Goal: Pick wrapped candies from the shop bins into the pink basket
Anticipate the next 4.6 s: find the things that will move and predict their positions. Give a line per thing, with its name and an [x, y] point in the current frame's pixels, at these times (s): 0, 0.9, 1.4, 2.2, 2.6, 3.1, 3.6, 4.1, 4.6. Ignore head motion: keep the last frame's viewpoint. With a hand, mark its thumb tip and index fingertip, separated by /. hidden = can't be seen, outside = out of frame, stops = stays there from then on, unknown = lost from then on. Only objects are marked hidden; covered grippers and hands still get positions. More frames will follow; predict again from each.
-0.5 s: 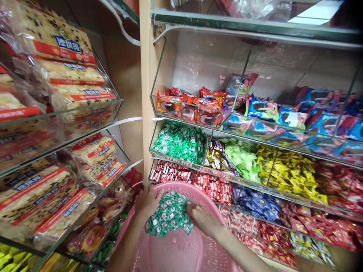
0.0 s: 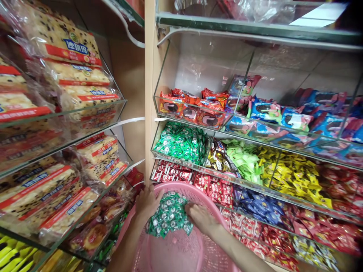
pink plastic basket: [179, 240] [176, 231] [174, 231] [177, 240] [177, 241] [177, 244] [177, 246] [177, 247] [177, 238]
green wrapped candy: hidden hidden [170, 144] [191, 208] [193, 210] [192, 217] [189, 215] hidden hidden
right hand: [192, 212]/[187, 214] [170, 146]/[164, 146] [171, 148]/[169, 147] [191, 216]/[192, 215] [188, 220]/[194, 215] [194, 221]/[194, 215] [190, 218]/[190, 217] [191, 223]/[187, 209] [179, 215]/[185, 204]

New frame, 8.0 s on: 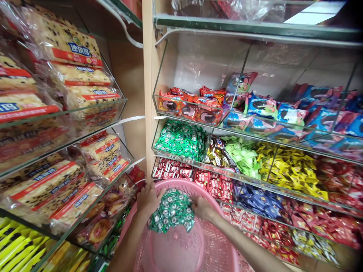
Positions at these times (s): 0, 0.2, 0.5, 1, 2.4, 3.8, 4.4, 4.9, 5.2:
pink plastic basket: [178, 238] [178, 238] [178, 239] [178, 238] [177, 224] [177, 235] [177, 235] [178, 227] [179, 226]
green wrapped candy: hidden hidden hidden hidden [172, 144] [188, 194] [190, 199] hidden hidden

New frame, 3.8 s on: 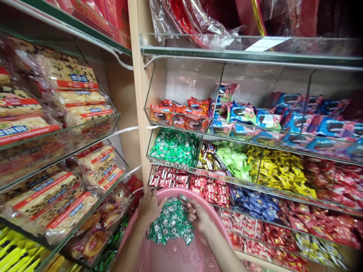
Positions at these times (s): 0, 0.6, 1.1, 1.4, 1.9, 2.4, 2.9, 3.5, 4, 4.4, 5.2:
pink plastic basket: [174, 244] [174, 244] [175, 236] [176, 234] [172, 241] [172, 242] [171, 238] [171, 237] [171, 237] [172, 238] [170, 240]
green wrapped candy: hidden hidden hidden hidden hidden hidden hidden hidden hidden [163, 150] [174, 200]
left hand: [164, 197]/[156, 192] [163, 198]/[155, 191] [163, 196]/[155, 190] [162, 197]/[153, 189] [158, 199]/[150, 193] [156, 199]/[148, 194] [157, 198]/[148, 192] [156, 198]/[148, 192] [154, 198]/[146, 193] [155, 198]/[147, 192] [155, 200]/[148, 195]
right hand: [187, 196]/[190, 203] [191, 197]/[190, 205] [180, 190]/[179, 193] [165, 159]/[162, 156] [158, 155]/[154, 153] [155, 156]/[153, 154] [155, 154]/[155, 155] [157, 155]/[153, 155] [152, 157]/[154, 158] [157, 149]/[158, 153] [177, 202]/[175, 202]

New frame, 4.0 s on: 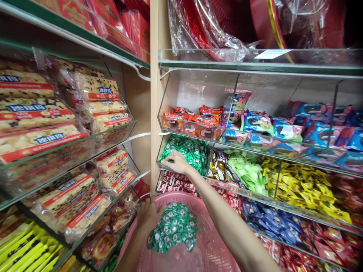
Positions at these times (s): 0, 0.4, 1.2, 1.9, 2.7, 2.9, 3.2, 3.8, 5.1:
green wrapped candy: hidden [173, 157] [183, 209] [191, 212] [193, 214] hidden hidden hidden hidden
right hand: [162, 162]/[164, 164] [167, 154]/[168, 159] [186, 211]/[184, 211] [194, 213]/[194, 216] [196, 215]/[193, 211] [200, 218]/[195, 212] [199, 221]/[192, 211] [191, 218]/[187, 209] [176, 169]/[175, 166]

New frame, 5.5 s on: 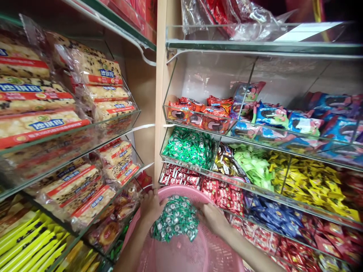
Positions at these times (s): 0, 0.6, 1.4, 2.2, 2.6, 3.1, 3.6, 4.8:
pink plastic basket: [181, 243] [180, 242] [178, 236] [180, 242] [181, 242] [180, 240] [181, 238] [179, 233]
green wrapped candy: hidden hidden [176, 147] [187, 188] [197, 207] hidden hidden hidden
right hand: [199, 212]/[198, 212] [195, 207]/[195, 210] [175, 148]/[179, 154] [189, 190]/[196, 197] [201, 209]/[197, 209] [197, 203]/[195, 208] [189, 181]/[187, 185] [180, 143]/[178, 143]

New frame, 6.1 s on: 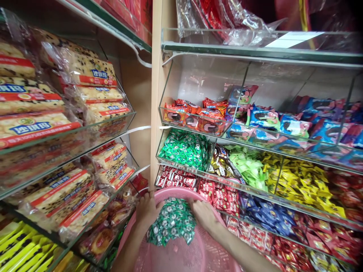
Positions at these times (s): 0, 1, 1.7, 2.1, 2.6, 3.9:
pink plastic basket: [177, 245] [174, 235] [174, 236] [175, 244] [178, 245] [176, 242]
green wrapped candy: hidden hidden [175, 148] [176, 165] [191, 204] hidden
right hand: [196, 205]/[190, 205] [180, 152]/[175, 147] [176, 152]/[175, 148] [176, 170]/[176, 165] [192, 209]/[190, 207] [178, 189]/[181, 190]

